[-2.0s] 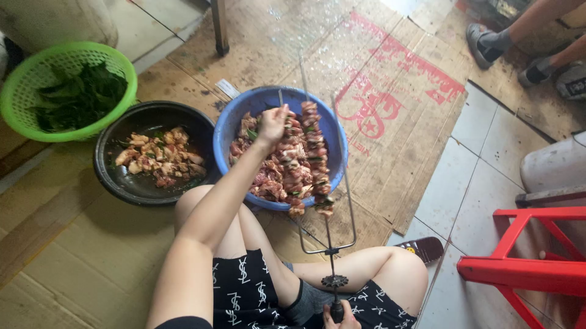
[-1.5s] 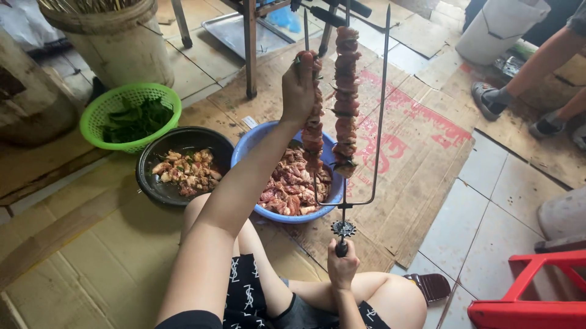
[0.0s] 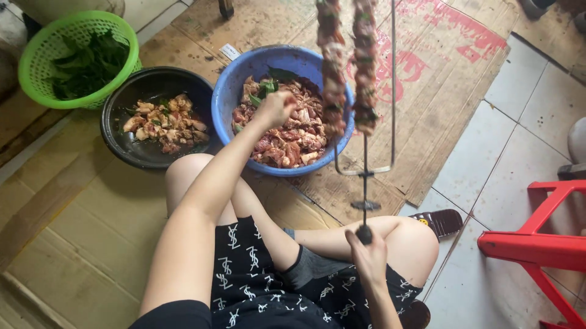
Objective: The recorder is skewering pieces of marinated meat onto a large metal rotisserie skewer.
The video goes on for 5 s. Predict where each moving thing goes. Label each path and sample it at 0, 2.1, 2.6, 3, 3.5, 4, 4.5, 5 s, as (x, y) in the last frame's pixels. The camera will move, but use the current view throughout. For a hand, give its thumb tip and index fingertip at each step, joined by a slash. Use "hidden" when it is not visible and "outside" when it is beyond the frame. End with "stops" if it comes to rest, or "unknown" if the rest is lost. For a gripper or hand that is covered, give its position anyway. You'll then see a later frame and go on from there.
three-pronged metal rotisserie skewer: (365, 96) hidden hidden hidden (340, 106) (361, 117) (367, 122) (349, 122)
reddish marinated meat piece: hidden (280, 83) (285, 84) (285, 75) (269, 4) outside outside (289, 5)
left hand: (291, 103)/(296, 103) (281, 77)/(286, 79) (286, 82)/(290, 79) (285, 73)/(289, 71) outside/(280, 5) (284, 19)/(333, 44) (278, 56)/(330, 49) outside

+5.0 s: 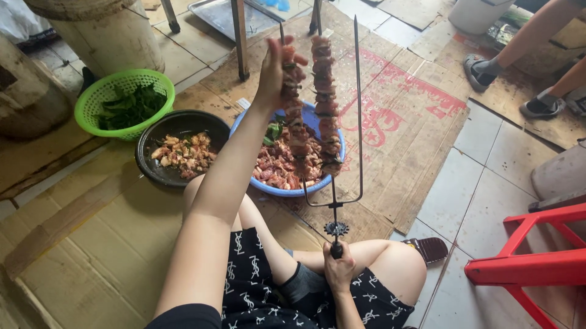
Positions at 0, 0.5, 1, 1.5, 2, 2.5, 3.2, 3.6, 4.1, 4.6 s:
three-pronged metal rotisserie skewer: (329, 137) (327, 139) (341, 188) (319, 199) (318, 204) (317, 208) (320, 196) (316, 197) (320, 193) (316, 202)
reddish marinated meat piece: (287, 52) (332, 96) (358, 121) (330, 133) (329, 137) (328, 140) (331, 134) (328, 135) (333, 133) (328, 136)
small pale fatty meat piece: hidden hidden hidden (275, 126) (279, 118) (281, 122) (292, 140) (287, 143) (293, 140) (285, 146)
left hand: (274, 43)/(295, 50) (338, 70)/(331, 73) (299, 137)/(306, 136) (280, 130)/(280, 124) (280, 117)/(282, 113) (280, 119)/(286, 119) (304, 188)/(308, 186) (292, 175)/(298, 167) (274, 171)/(275, 170) (280, 165)/(281, 163)
right hand: (326, 243)/(334, 244) (324, 258)/(336, 255) (338, 301)/(345, 302) (328, 316)/(334, 314) unknown

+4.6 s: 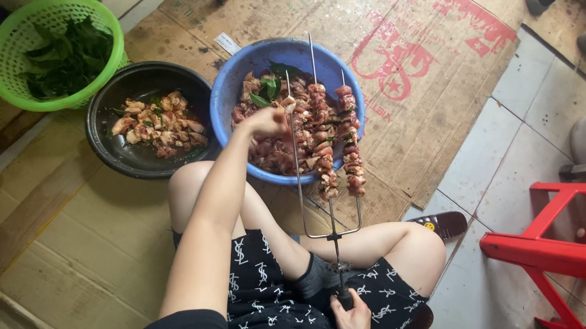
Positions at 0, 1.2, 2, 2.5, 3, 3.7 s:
reddish marinated meat piece: (280, 119) (265, 81) (263, 79) (269, 82) (271, 73) (277, 89)
left hand: (284, 134)/(285, 129) (262, 79)/(269, 71) (264, 78)/(269, 71) (265, 72)/(277, 76) (274, 73)/(278, 66) (276, 96)/(280, 90)

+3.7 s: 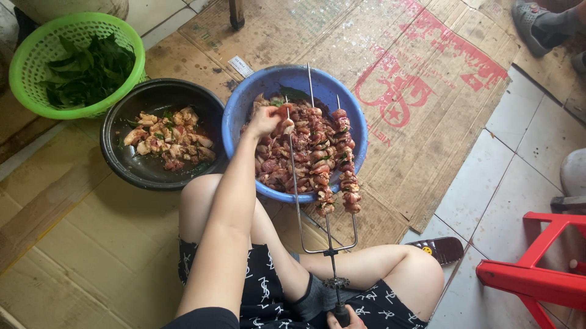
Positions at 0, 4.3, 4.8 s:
left hand: (284, 117)/(288, 112) (275, 106)/(277, 103) (278, 99)/(280, 101)

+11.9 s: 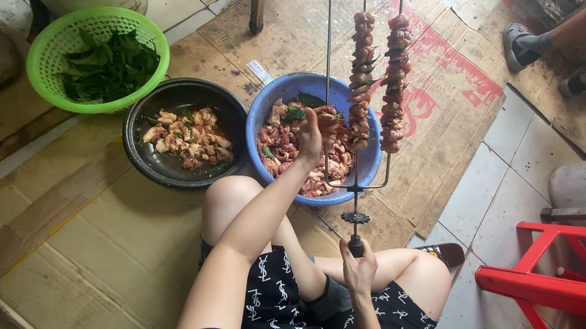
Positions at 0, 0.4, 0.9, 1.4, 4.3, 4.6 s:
three-pronged metal rotisserie skewer: (360, 114) (368, 141) (348, 173) (334, 196) (330, 191) (332, 188)
reddish marinated meat piece: (399, 23) (400, 52) (371, 95) (354, 121) (346, 116) (349, 113)
reddish marinated meat piece: (328, 117) (340, 134) (320, 166) (307, 186) (303, 183) (307, 180)
reddish marinated meat piece: hidden hidden hidden hidden (302, 93) (307, 106)
left hand: (309, 110)/(330, 108) (331, 114)/(332, 136) (295, 113)/(296, 106) (291, 95)/(298, 102) (301, 89)/(305, 83) (307, 103)/(311, 102)
right hand: (344, 241)/(351, 246) (361, 266)/(372, 265) unknown

